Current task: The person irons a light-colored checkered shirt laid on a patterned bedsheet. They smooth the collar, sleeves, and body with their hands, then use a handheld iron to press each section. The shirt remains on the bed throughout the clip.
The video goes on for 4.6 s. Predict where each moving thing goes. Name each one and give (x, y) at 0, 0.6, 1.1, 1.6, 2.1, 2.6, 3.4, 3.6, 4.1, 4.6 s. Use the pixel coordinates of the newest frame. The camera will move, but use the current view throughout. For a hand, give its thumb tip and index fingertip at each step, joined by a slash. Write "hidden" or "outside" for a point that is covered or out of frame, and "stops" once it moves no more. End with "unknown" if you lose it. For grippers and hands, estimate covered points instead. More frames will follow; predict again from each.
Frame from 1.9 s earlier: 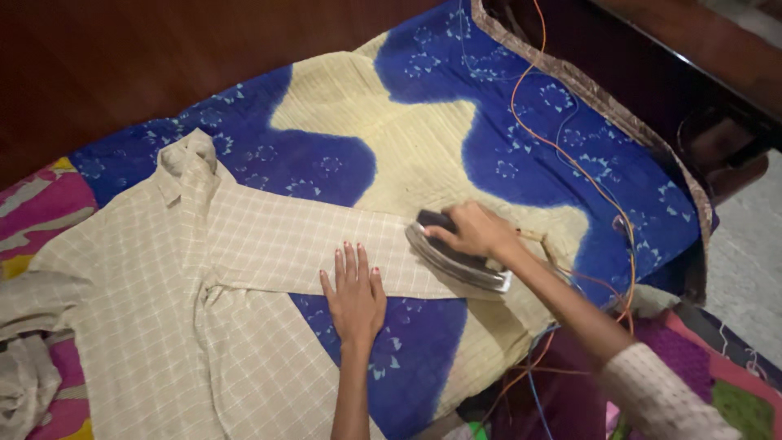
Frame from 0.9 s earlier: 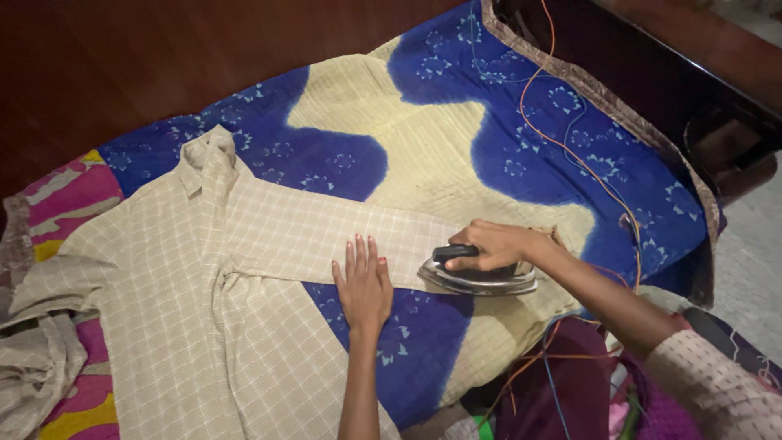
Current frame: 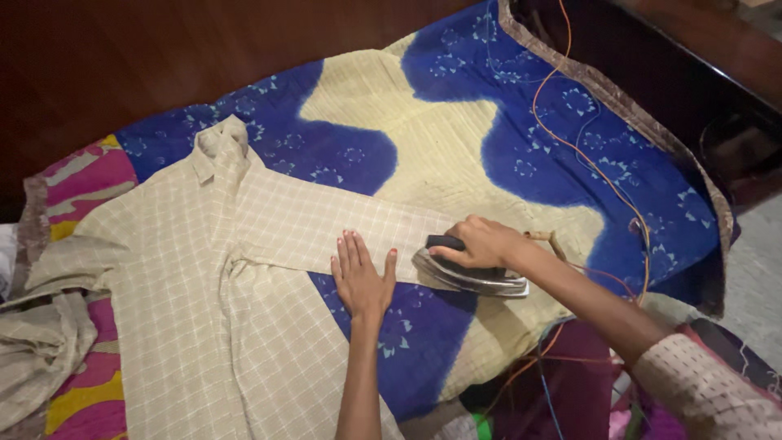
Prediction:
metal clothes iron with black handle: (470, 269) (489, 251) (431, 236) (407, 224) (432, 244) (376, 232) (404, 224) (418, 231) (415, 254) (340, 246)
left hand: (392, 251)/(351, 232) (389, 257)/(351, 238) (386, 256)/(347, 241) (386, 258)/(343, 244) (373, 253)/(346, 242) (306, 238)/(285, 218) (302, 242)/(279, 221) (302, 241)/(279, 221) (294, 237)/(277, 218) (241, 251)/(221, 246)
right hand: (433, 252)/(451, 249) (455, 242)/(466, 231) (397, 224)/(413, 211) (376, 204)/(396, 196) (400, 239)/(416, 230) (348, 218)/(366, 208) (375, 201)/(396, 193) (390, 209)/(407, 205) (384, 251)/(397, 241) (303, 239)/(318, 225)

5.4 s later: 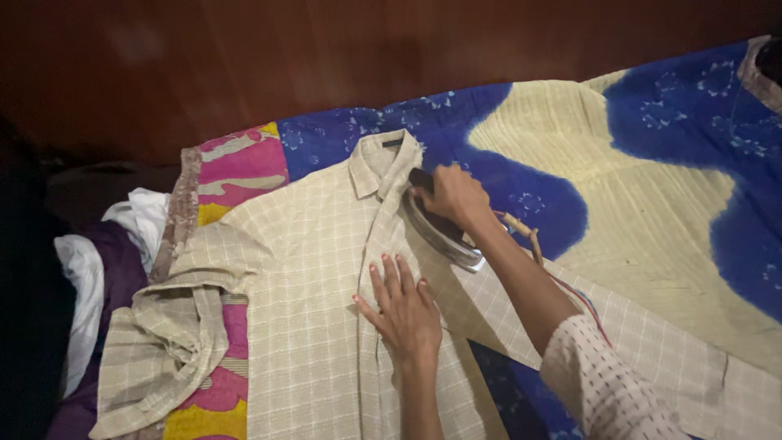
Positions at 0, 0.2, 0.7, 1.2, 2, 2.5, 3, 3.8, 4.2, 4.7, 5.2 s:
metal clothes iron with black handle: (441, 224) (441, 222) (526, 279) (602, 342) (483, 338) (500, 352) (634, 431) (564, 319) (730, 413) outside outside
left hand: (421, 281)/(397, 255) (421, 284)/(398, 258) (417, 285)/(398, 260) (432, 324)/(420, 285) (425, 342)/(372, 312) (428, 361)/(368, 318) (456, 341)/(442, 313) (448, 331)/(439, 308) (475, 319)/(440, 300) (571, 357)/(532, 305) (577, 363)/(540, 309)
right hand: (413, 194)/(438, 183) (416, 188)/(440, 180) (482, 224)/(510, 218) (530, 278)/(555, 279) (431, 303)/(444, 286) (446, 299)/(464, 290) (539, 342)/(558, 334) (510, 250)/(528, 251) (626, 312)/(648, 318) (707, 323)/(732, 332) (761, 302)/outside

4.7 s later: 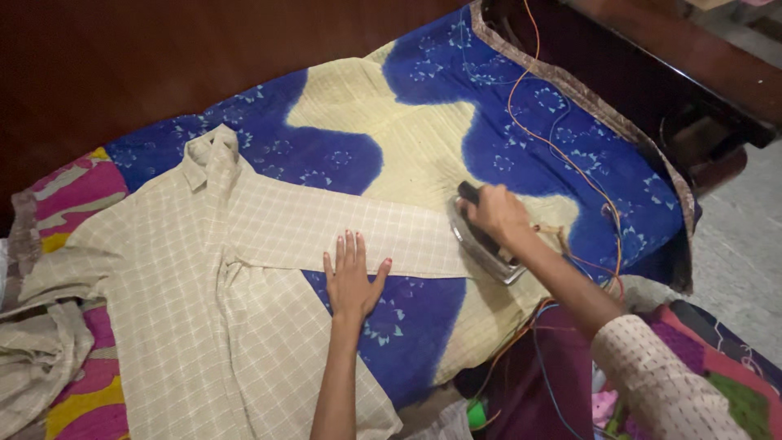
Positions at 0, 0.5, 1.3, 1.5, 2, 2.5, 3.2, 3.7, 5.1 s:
metal clothes iron with black handle: (485, 236) (519, 218) stops
light checkered shirt: (217, 286) (217, 286) (217, 286) (217, 286) (220, 303) (222, 301) (252, 306) (251, 306) (228, 296)
left hand: (389, 262)/(355, 234) (393, 264)/(360, 235) (396, 265)/(362, 237) (402, 268)/(360, 238) (420, 270)/(381, 232) (380, 206)/(382, 197) (41, 380)/(45, 363) (79, 361)/(61, 350) (234, 182)/(232, 183)
right hand: (460, 204)/(482, 206) (498, 181)/(525, 167) (464, 274)/(450, 256) (469, 265)/(452, 247) (446, 245)/(430, 236) (411, 225)/(412, 189) (294, 288)/(279, 252) (255, 296)/(231, 277) (277, 278)/(278, 273)

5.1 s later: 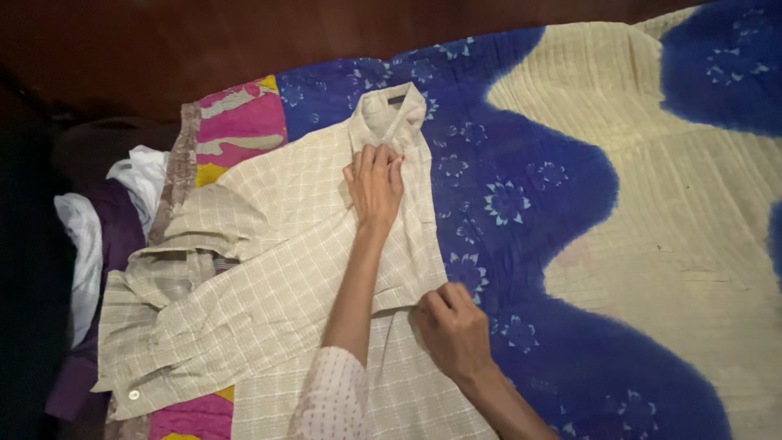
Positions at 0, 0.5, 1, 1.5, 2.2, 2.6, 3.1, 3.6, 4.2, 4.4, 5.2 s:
metal clothes iron with black handle: outside outside outside outside outside outside outside (339, 348) (329, 300) (342, 329) (270, 386)
light checkered shirt: (352, 293) (353, 297) (357, 299) (356, 323) (327, 302) (327, 302) (327, 302) (327, 302) (327, 302) (327, 302) (333, 323)
left hand: (399, 158)/(395, 159) (413, 206)/(413, 178) (368, 260)/(375, 228) (376, 278)/(373, 235) (392, 301)/(392, 281) (389, 299)/(395, 276) (374, 322)/(370, 305) (363, 324)/(364, 314) (366, 329)/(367, 312) (361, 331)/(361, 319) (266, 372)/(272, 356)
right hand: (417, 307)/(423, 305) (405, 350)/(399, 336) (389, 335)/(372, 315) (401, 374)/(387, 357) outside outside (566, 249)/(577, 265) (353, 252)/(388, 244) (336, 225)/(375, 228) (358, 257)/(394, 253) (305, 317)/(348, 299)

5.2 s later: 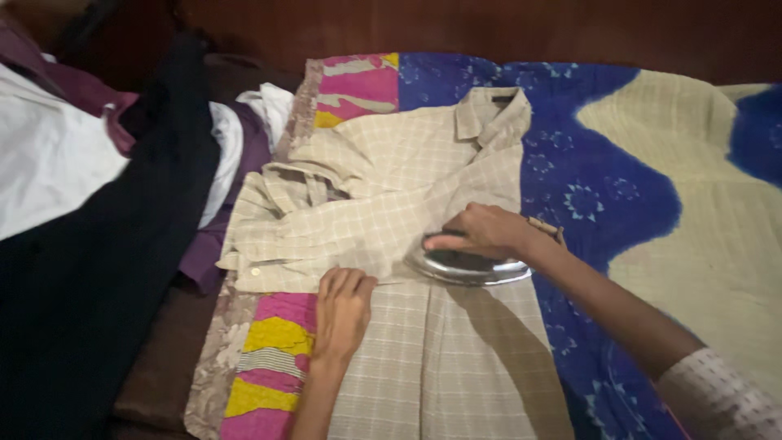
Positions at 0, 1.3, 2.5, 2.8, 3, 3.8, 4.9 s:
metal clothes iron with black handle: (470, 260) (335, 271) (348, 241) (319, 238) (318, 229) (357, 231) (543, 249)
left hand: (366, 292)/(373, 280) (256, 256)/(241, 272) (246, 217)/(241, 230) (237, 222)/(232, 231) (234, 224)/(232, 237) (236, 226)/(230, 236) (245, 224)/(217, 240)
right hand: (430, 248)/(453, 248) (285, 266)/(321, 250) (310, 239)/(339, 223) (273, 228)/(308, 206) (270, 219)/(310, 203) (312, 229)/(338, 210) (519, 209)/(546, 212)

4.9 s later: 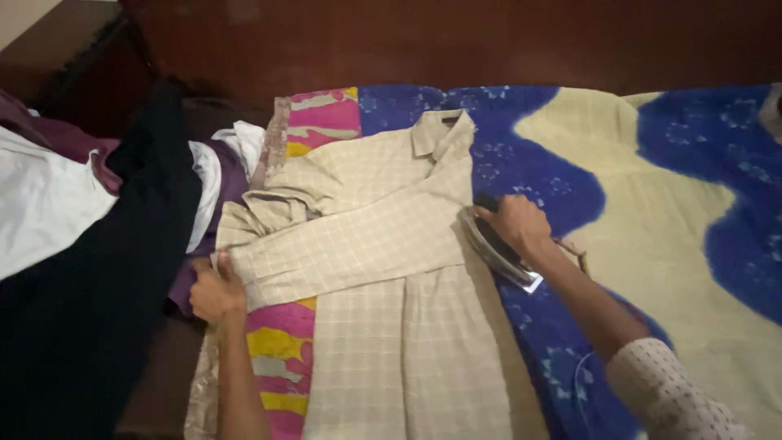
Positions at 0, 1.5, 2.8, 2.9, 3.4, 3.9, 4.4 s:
metal clothes iron with black handle: (500, 243) outside stops
light checkered shirt: (401, 266) (416, 263) (478, 232) (473, 229) (454, 217) (434, 211) (450, 209)
left hand: (228, 247)/(201, 266) (605, 291)/(606, 271) (566, 272)/(561, 251) (580, 265)/(574, 252) (596, 261)/(593, 263) (572, 147)/(575, 127) (584, 120)/(584, 115)
right hand: (475, 210)/(499, 211) (679, 236)/(657, 235) outside outside (677, 155)/(717, 128) (642, 186)/(672, 183) (668, 178)/(671, 176)

